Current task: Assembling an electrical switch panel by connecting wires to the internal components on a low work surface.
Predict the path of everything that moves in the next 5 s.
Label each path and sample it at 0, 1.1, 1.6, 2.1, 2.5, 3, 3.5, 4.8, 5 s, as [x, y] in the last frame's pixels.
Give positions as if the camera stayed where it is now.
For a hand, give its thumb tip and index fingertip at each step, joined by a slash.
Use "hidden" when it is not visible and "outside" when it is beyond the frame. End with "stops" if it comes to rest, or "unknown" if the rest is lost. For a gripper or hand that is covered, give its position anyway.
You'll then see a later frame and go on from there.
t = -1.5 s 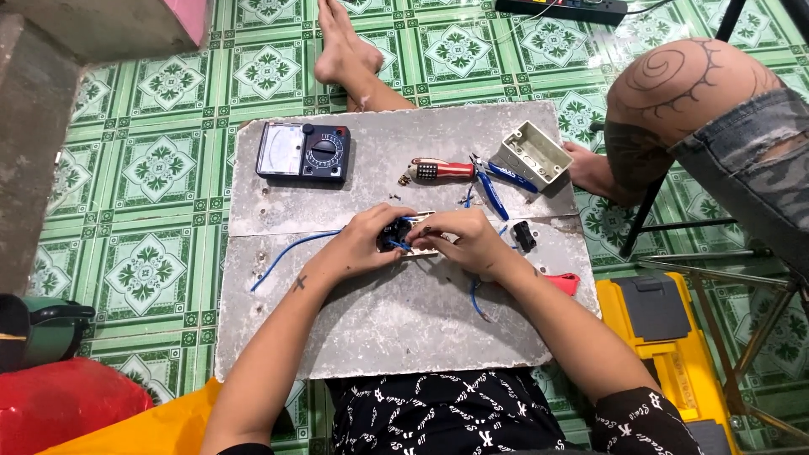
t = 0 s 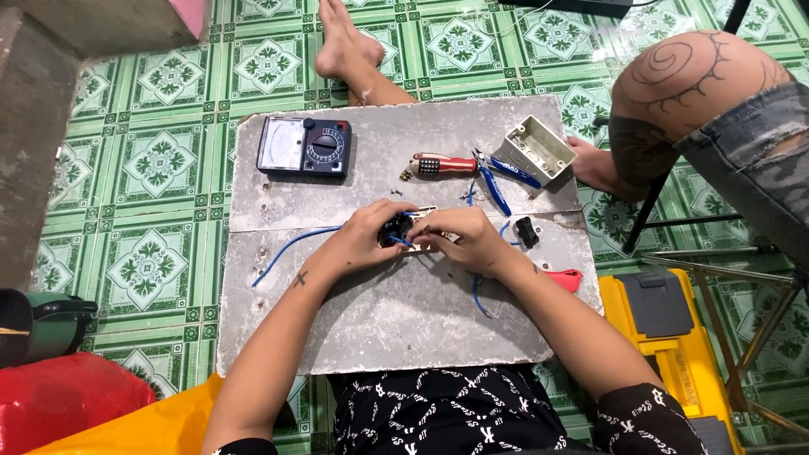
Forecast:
right hand: [417, 235]/[412, 238] [419, 231]/[416, 232] [421, 225]/[408, 223] [417, 228]/[415, 227] [420, 222]/[409, 216] [418, 230]/[414, 229] [421, 235]/[411, 229] [424, 234]/[408, 232] [424, 235]/[419, 239]

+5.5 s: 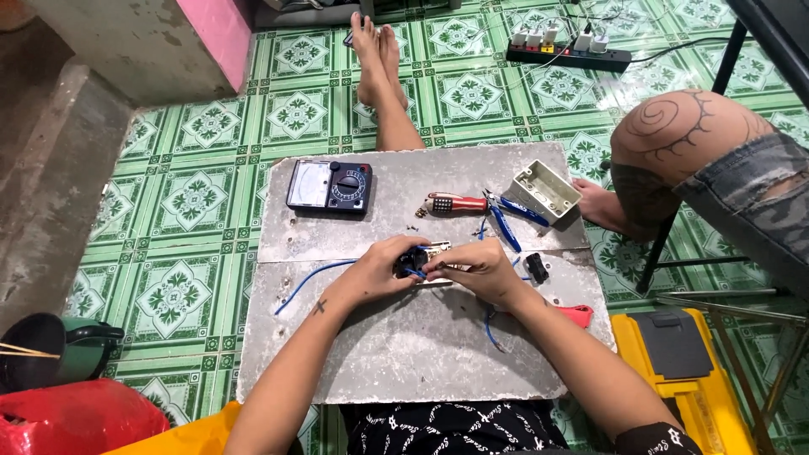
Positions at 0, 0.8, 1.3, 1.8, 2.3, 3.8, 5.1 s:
thin metal screwdriver shaft: hidden [435, 259] [435, 253] [436, 255] [444, 249] [453, 239] [439, 229]
right hand: [431, 274]/[431, 274] [429, 269]/[429, 268] [430, 263]/[424, 260] [429, 267]/[428, 260] [433, 262]/[425, 256] [439, 258]/[438, 250] [441, 257]/[426, 243]

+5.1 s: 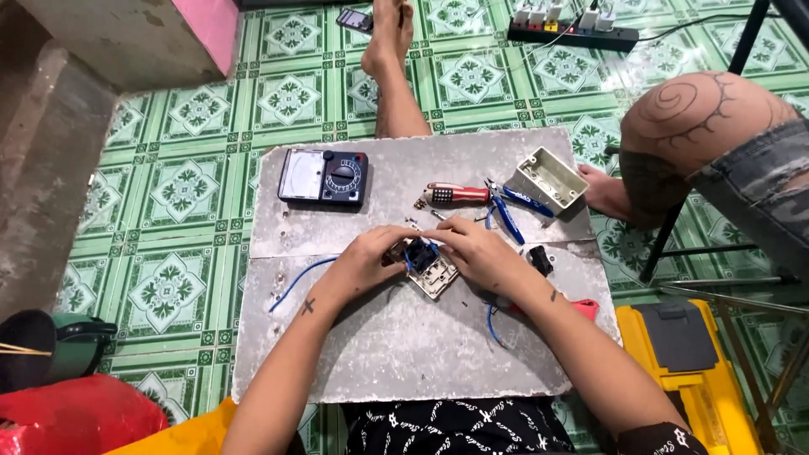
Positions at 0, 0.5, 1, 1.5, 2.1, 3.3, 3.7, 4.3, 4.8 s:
white switch panel with black modules and blue wires: [426, 265] [423, 262] [415, 268] [413, 256] [418, 251] [425, 252] stops
left hand: [404, 271]/[419, 235] [399, 265]/[417, 236] [405, 271]/[419, 233] [404, 254]/[408, 221] [416, 253]/[413, 251] [423, 277]/[419, 237] [424, 274]/[419, 238] [425, 276]/[420, 239] [428, 279]/[424, 243]
right hand: [443, 248]/[428, 234] [443, 256]/[436, 254] [431, 256]/[427, 255] [431, 255]/[430, 247] [436, 252]/[431, 245] [437, 254]/[431, 247] [443, 257]/[438, 250] [453, 254]/[447, 244] [450, 258]/[446, 253]

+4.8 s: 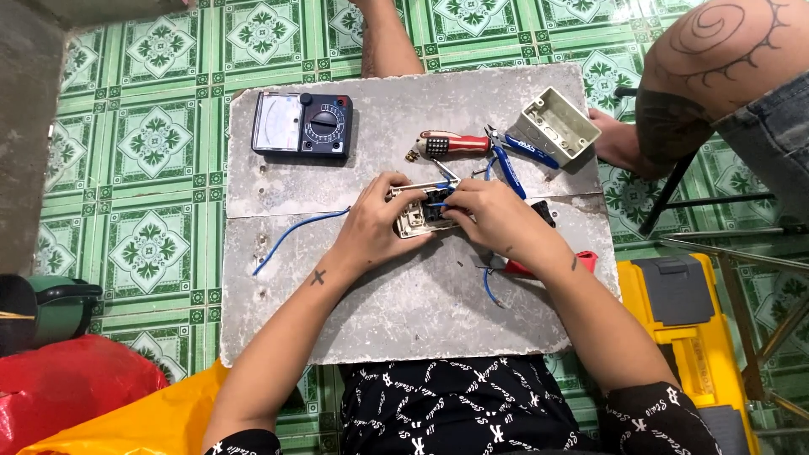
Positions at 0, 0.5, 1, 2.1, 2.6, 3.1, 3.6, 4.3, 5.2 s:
white switch panel with black modules and blue wires: [425, 209] [425, 210] [427, 210] [419, 206] [419, 214] [411, 194] [414, 184] [422, 234] [422, 221]
left hand: [427, 236]/[422, 197] [430, 234]/[423, 199] [427, 237]/[421, 189] [420, 233]/[408, 176] [420, 240]/[415, 187] [429, 222]/[405, 158] [380, 214]/[373, 153] [421, 252]/[413, 207] [423, 227]/[407, 194]
right hand: [451, 213]/[447, 208] [447, 211]/[448, 213] [447, 212]/[443, 206] [491, 233]/[489, 225] [490, 221]/[496, 223] [450, 207]/[453, 203] [442, 207]/[443, 205] [446, 209]/[445, 210] [455, 197]/[447, 197]

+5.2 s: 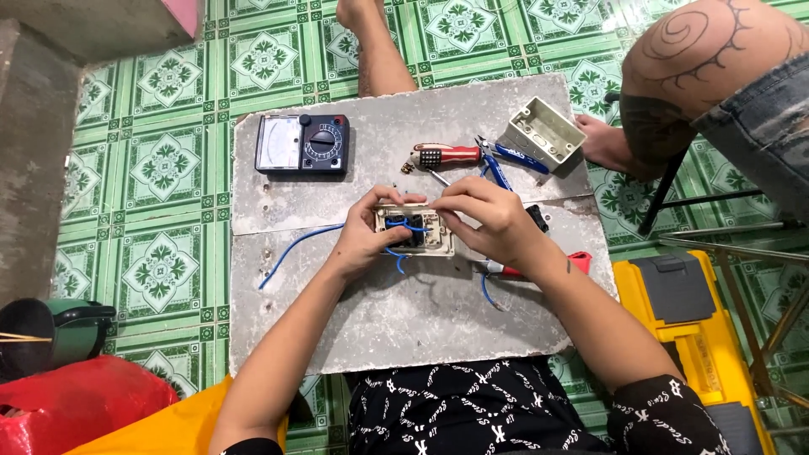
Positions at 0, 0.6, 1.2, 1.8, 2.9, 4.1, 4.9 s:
white switch panel with black modules and blue wires: [415, 230] [415, 228] [418, 231] [419, 232] [387, 212] [392, 218] [396, 220]
thin metal screwdriver shaft: [442, 181] [442, 181] [442, 181] [442, 181] [441, 181] [425, 206] [424, 207]
left hand: [417, 236]/[401, 205] [413, 231]/[409, 223] [416, 232]/[413, 224] [417, 233]/[413, 224] [377, 206]/[372, 205] [391, 216]/[386, 208] [395, 218]/[392, 209]
right hand: [445, 206]/[436, 206] [438, 215]/[431, 214] [434, 222]/[423, 212] [433, 219]/[422, 210] [461, 199]/[461, 189] [449, 207]/[448, 201] [448, 208]/[449, 203]

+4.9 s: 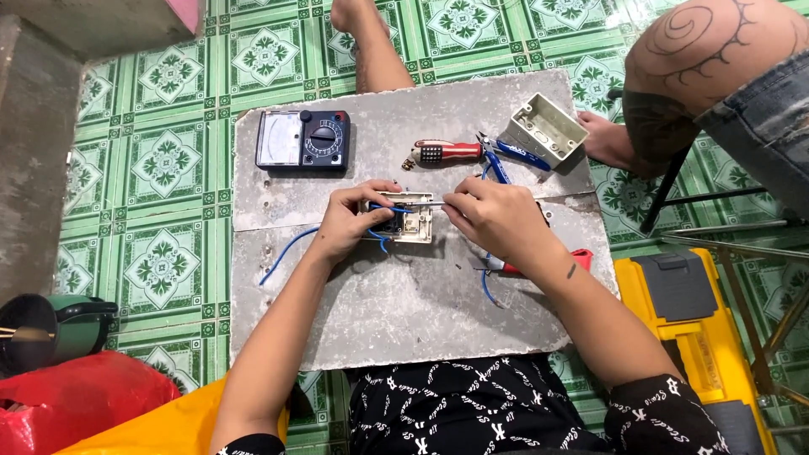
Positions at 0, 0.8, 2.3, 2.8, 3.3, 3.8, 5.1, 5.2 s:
white switch panel with black modules and blue wires: [397, 217] [399, 218] [398, 219] [397, 214] [403, 211] [401, 211] [392, 204] [398, 198]
thin metal screwdriver shaft: [423, 203] [425, 203] [424, 206] [436, 197] [451, 175] [452, 175] [456, 178] [459, 179]
left hand: [396, 215]/[393, 206] [398, 217]/[394, 208] [396, 219]/[393, 210] [397, 217]/[393, 207] [412, 220]/[407, 221] [409, 222]/[411, 217] [404, 220]/[397, 222] [408, 223]/[401, 226]
right hand: [449, 206]/[450, 201] [450, 206]/[450, 200] [448, 210]/[448, 202] [456, 198]/[457, 192] [473, 180]/[474, 175] [473, 180]/[474, 173] [475, 186]/[476, 174] [478, 186]/[477, 175]

